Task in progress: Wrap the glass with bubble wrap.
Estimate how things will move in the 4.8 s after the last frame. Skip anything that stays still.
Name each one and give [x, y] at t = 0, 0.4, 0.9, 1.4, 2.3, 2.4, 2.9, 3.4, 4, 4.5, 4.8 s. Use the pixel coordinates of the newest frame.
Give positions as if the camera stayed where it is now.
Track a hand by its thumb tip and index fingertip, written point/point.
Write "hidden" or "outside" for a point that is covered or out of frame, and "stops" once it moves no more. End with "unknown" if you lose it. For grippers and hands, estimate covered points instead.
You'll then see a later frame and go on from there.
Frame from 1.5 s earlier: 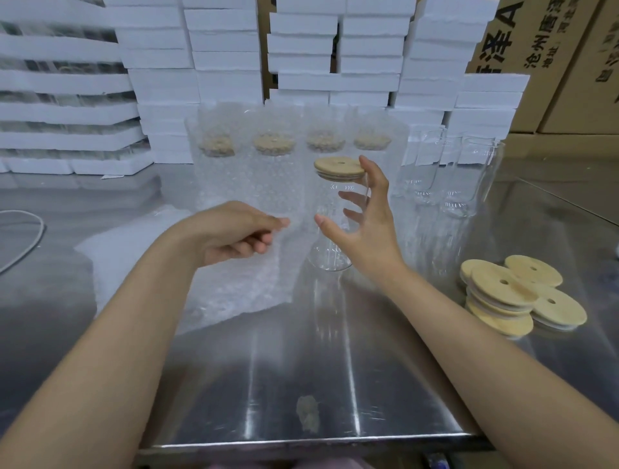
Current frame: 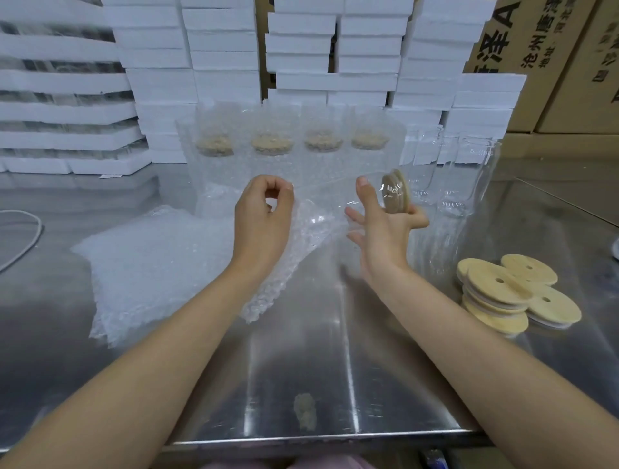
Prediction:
clear glass with wooden lid: [350, 201] [345, 221] [416, 177] [473, 127] [455, 140] [445, 147] [366, 187] [319, 192] [317, 204] [309, 182] [310, 188]
bubble wrap bag: [271, 237] [243, 226] [350, 211] [381, 181] [372, 137] [359, 137] [299, 175] [260, 195] [310, 202] [314, 174] [322, 173]
bubble wrap bag: hidden [294, 265] [321, 260] [308, 262] [325, 268] stops
left hand: [285, 184]/[291, 188] [322, 196]/[313, 181] [283, 260]/[290, 242] [274, 246]/[275, 233] [304, 169]/[316, 172] [286, 164]/[293, 154] [316, 189]/[305, 166] [346, 212]/[315, 156] [317, 238]/[308, 161] [320, 214]/[286, 139] [335, 201]/[286, 158]
right hand: [356, 178]/[393, 202] [355, 188]/[375, 207] [420, 149]/[462, 165] [511, 125]/[485, 132] [501, 140]/[461, 141] [480, 141]/[457, 145] [380, 161]/[408, 187] [329, 185]/[364, 186] [356, 178]/[351, 174] [345, 175]/[357, 157] [400, 145]/[410, 126]

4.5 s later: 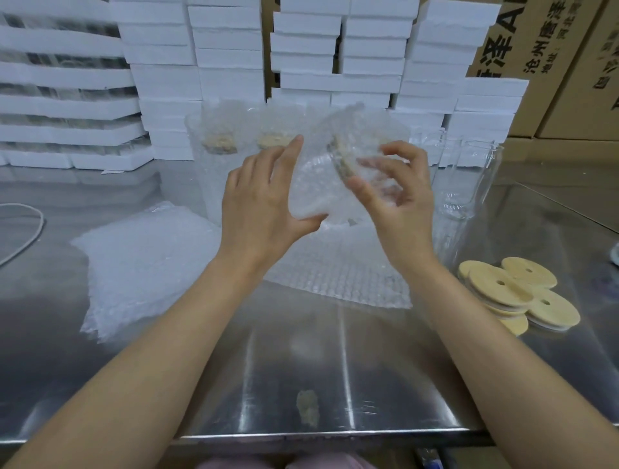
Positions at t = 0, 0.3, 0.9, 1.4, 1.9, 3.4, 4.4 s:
clear glass with wooden lid: [314, 182] [315, 187] [321, 202] [328, 211] [355, 198] [320, 211] [446, 196]
bubble wrap bag: [319, 174] [327, 172] [322, 190] [328, 196] [355, 181] [319, 197] [449, 181]
bubble wrap bag: [334, 266] [334, 266] [334, 266] [334, 266] [334, 266] [334, 266] [329, 280]
left hand: [324, 213]/[292, 138] [340, 200]/[292, 157] [301, 204]/[307, 189] [297, 197]/[300, 200] [294, 212]/[290, 240] [292, 183]/[290, 182] [315, 242]/[297, 261]
right hand: [350, 176]/[363, 158] [405, 147]/[415, 128] [350, 186]/[356, 178] [331, 216]/[349, 174] [345, 193]/[356, 172] [324, 223]/[341, 179] [415, 180]/[486, 166]

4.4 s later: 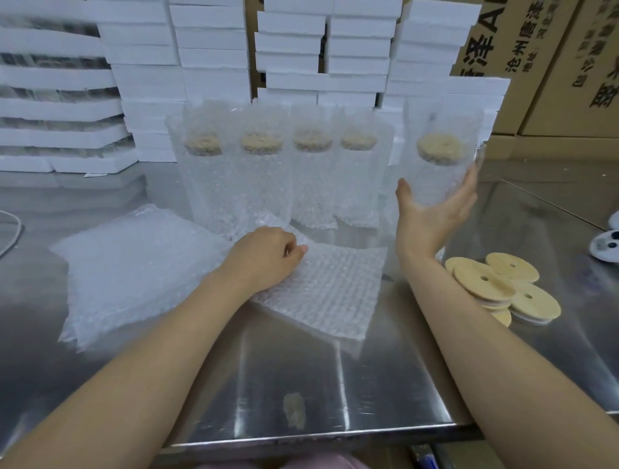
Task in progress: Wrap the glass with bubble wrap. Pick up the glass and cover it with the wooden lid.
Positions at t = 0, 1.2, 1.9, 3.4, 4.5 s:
clear glass with wooden lid: [429, 193] [383, 170] [390, 173] stops
clear glass: [453, 177] [453, 177] [452, 177] [324, 174] [319, 185]
bubble wrap bag: [432, 179] [390, 161] [396, 165] stops
left hand: [303, 243]/[284, 262] [315, 240]/[301, 252] [310, 243]/[302, 253] [330, 217]/[297, 185] [284, 192]/[319, 213]
right hand: [400, 179]/[469, 164] [385, 171]/[409, 163] [427, 193]/[471, 194] [316, 196]/[324, 181] [345, 176]/[313, 178]

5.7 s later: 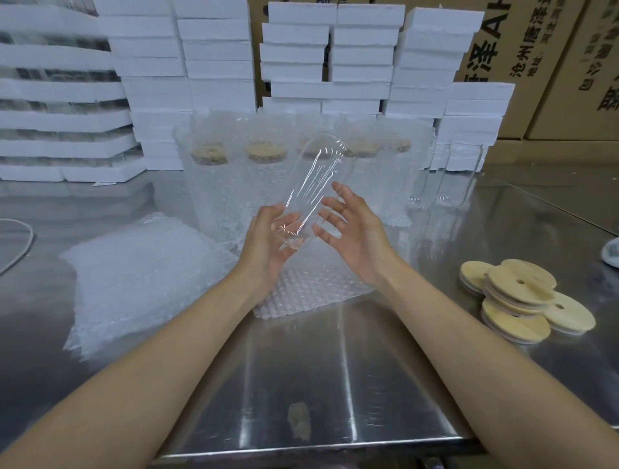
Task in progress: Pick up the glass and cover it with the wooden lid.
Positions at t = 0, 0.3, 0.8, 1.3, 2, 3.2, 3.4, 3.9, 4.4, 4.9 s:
clear glass: [312, 190] [325, 197] [333, 194] [319, 216] [353, 184] [344, 194] [338, 186] [338, 191] [330, 194] [320, 215]
left hand: [282, 203]/[288, 209] [275, 199]/[310, 227] [283, 202]/[306, 219] [283, 216]/[295, 216] [313, 209]/[306, 194] [341, 250]/[306, 187] [331, 241]/[292, 186] [294, 211]/[326, 239] [345, 241]/[304, 194] [344, 249]/[303, 212]
right hand: [334, 190]/[325, 187] [317, 194]/[311, 187] [306, 216]/[340, 182] [288, 242]/[328, 176] [342, 187]/[363, 171] [362, 172]/[373, 170] [365, 176]/[371, 167] [364, 178]/[345, 183] [327, 177]/[346, 175] [407, 246]/[410, 247]

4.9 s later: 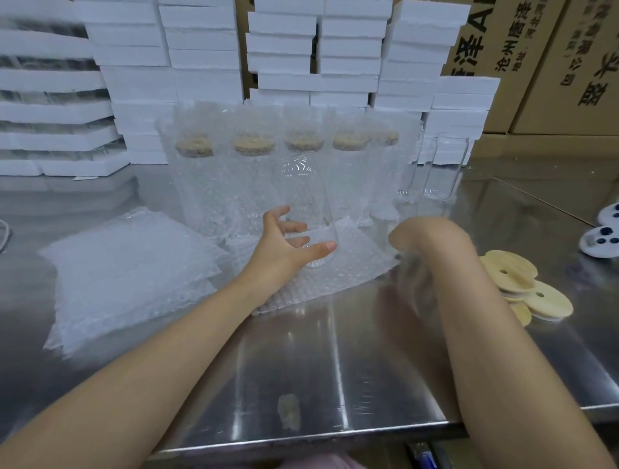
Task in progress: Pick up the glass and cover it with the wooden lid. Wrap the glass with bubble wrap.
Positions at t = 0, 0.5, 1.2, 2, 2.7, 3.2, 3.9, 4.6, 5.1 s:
clear glass: [309, 208] [306, 204] [318, 208] [307, 204] [311, 205] [334, 214] [335, 214] [385, 189] [393, 187]
round wooden lid: hidden hidden [362, 183] [363, 161] [359, 149] [345, 157] [343, 163] [421, 148] [435, 149]
bubble wrap bag: [319, 269] [319, 269] [319, 269] [319, 269] [319, 269] [319, 269] [319, 269] [297, 275] [280, 268]
left hand: [333, 242]/[291, 205] [330, 238]/[291, 204] [336, 239]/[293, 196] [327, 228]/[291, 204] [330, 234]/[295, 205] [342, 256]/[311, 201] [341, 256]/[308, 198] [332, 268]/[349, 251] [315, 271]/[327, 256]
right hand: [395, 238]/[398, 239] [384, 231]/[384, 221] [371, 162]/[362, 175] [366, 160]/[355, 149] [340, 176]/[362, 151] [346, 160]/[344, 152] [326, 187]/[344, 159] [398, 152]/[424, 146] [408, 151]/[435, 148]

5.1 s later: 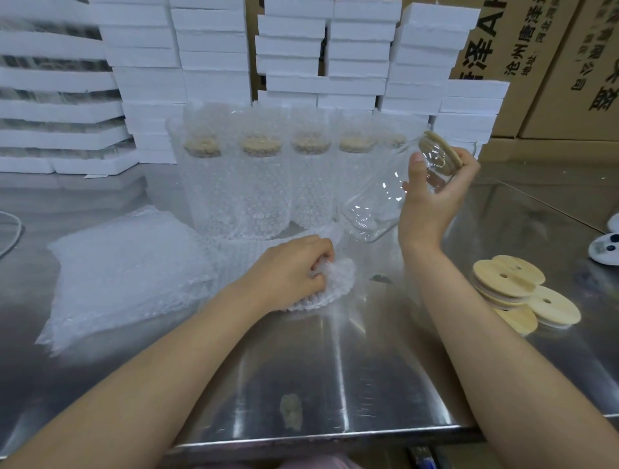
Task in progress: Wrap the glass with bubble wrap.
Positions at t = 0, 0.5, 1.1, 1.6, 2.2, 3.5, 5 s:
clear glass: [399, 190] [406, 187] [407, 190] [408, 186] [356, 201] [346, 202] [300, 189]
round wooden lid: [442, 153] [455, 154] [454, 160] [457, 158] [400, 174] [399, 182] [310, 163]
bubble wrap bag: [285, 269] [305, 257] [329, 257] [275, 270] [268, 259] [267, 223] [299, 179]
left hand: [320, 273]/[331, 258] [316, 215]/[315, 203] [349, 287]/[350, 278] [314, 248]/[295, 269] [315, 259]/[306, 261] [322, 245]/[315, 191] [328, 204]/[267, 137]
right hand: [415, 154]/[442, 151] [424, 150]/[454, 146] [434, 154]/[457, 157] [442, 151]/[462, 156] [378, 166]/[398, 180] [371, 167]/[395, 185] [325, 185]/[330, 163]

